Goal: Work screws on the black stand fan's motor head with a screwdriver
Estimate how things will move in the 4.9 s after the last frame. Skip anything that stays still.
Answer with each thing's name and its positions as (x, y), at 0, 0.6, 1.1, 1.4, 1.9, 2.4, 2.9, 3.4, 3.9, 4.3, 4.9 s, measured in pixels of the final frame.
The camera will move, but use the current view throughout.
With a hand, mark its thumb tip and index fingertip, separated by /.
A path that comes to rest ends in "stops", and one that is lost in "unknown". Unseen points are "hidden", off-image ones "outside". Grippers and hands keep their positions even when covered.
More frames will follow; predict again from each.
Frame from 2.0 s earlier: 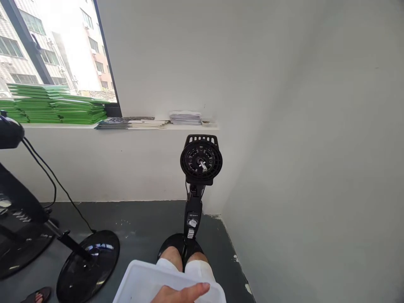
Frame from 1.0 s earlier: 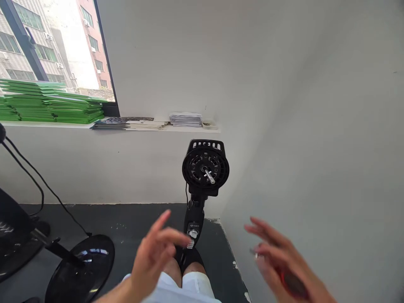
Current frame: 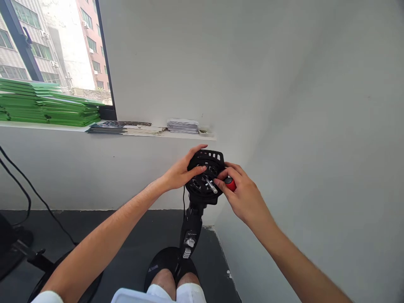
red-handled screwdriver: (230, 183) (227, 186) (249, 202) (285, 195) (261, 186) (243, 194) (244, 187) (250, 184) (254, 188) (257, 188) (261, 190)
black stand fan with bare motor head: (205, 178) (205, 172) stops
left hand: (205, 167)/(206, 146) (208, 187)/(211, 158) (211, 177)/(213, 157) (211, 177)/(214, 157) (210, 176)/(214, 156) (212, 179)/(211, 153) (210, 181)/(199, 144) stops
right hand: (217, 178)/(218, 179) (211, 171)/(216, 165) (249, 172)/(246, 186) (316, 169)/(305, 203) (279, 166)/(276, 195) (250, 201)/(240, 203) (237, 188)/(247, 179) (246, 181)/(264, 185) (248, 187)/(259, 186) (251, 189)/(259, 182) (258, 188)/(263, 183)

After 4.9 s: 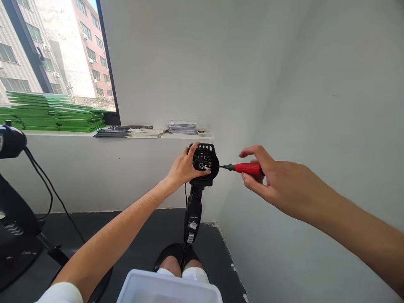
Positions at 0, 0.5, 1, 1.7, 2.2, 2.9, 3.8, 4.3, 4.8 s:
right hand: (240, 166)/(246, 165) (238, 167)/(246, 164) (239, 164)/(250, 169) (237, 166)/(250, 171) (237, 168)/(250, 170) (233, 170)/(245, 173) (236, 169)/(248, 172) (239, 169)/(255, 176) (238, 171)/(252, 173)

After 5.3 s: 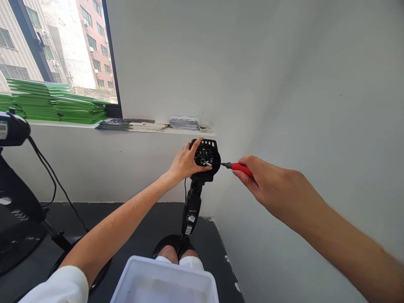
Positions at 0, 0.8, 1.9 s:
red-handled screwdriver: (239, 167) (240, 170) (279, 222)
left hand: (210, 168)/(202, 138) (210, 168)/(202, 138) (186, 206)/(182, 187)
right hand: (237, 171)/(244, 173) (247, 172)/(242, 172) (273, 219)/(277, 214)

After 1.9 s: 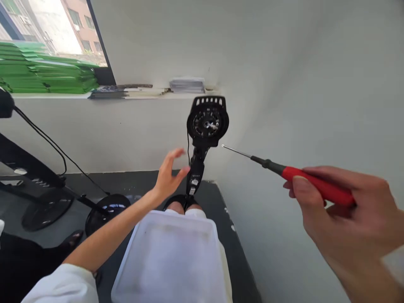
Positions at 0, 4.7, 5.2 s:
left hand: (191, 169)/(187, 152) (215, 110)/(214, 111) (212, 110)/(214, 110)

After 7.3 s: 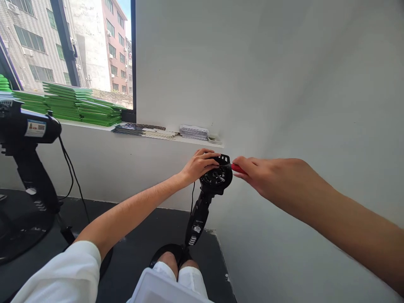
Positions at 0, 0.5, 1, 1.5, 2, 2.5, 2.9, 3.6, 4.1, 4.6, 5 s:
left hand: (217, 166)/(218, 166) (215, 167)/(217, 164) (215, 166)/(218, 164) (214, 166)/(219, 165) (214, 167)/(220, 163) (215, 167)/(221, 163) (214, 168)/(220, 165) (213, 167)/(219, 165) (213, 167)/(219, 164) (212, 167)/(216, 165) (209, 165)/(214, 164)

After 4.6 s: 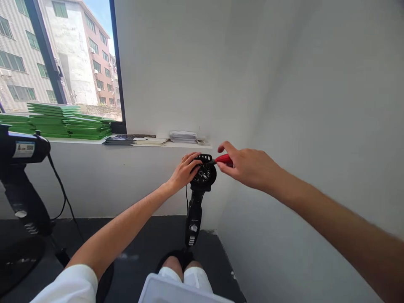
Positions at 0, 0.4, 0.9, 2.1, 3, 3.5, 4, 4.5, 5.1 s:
left hand: (199, 164)/(203, 162) (196, 163)/(201, 161) (197, 164)/(202, 160) (194, 164)/(200, 154) (199, 155)/(200, 153) stops
right hand: (218, 158)/(223, 156) (213, 160)/(220, 155) (214, 159)/(222, 156) (217, 161)/(223, 161) (215, 159)/(226, 159) (215, 164)/(219, 159) (216, 163)/(221, 161) (216, 162)/(227, 164) (215, 164)/(225, 162)

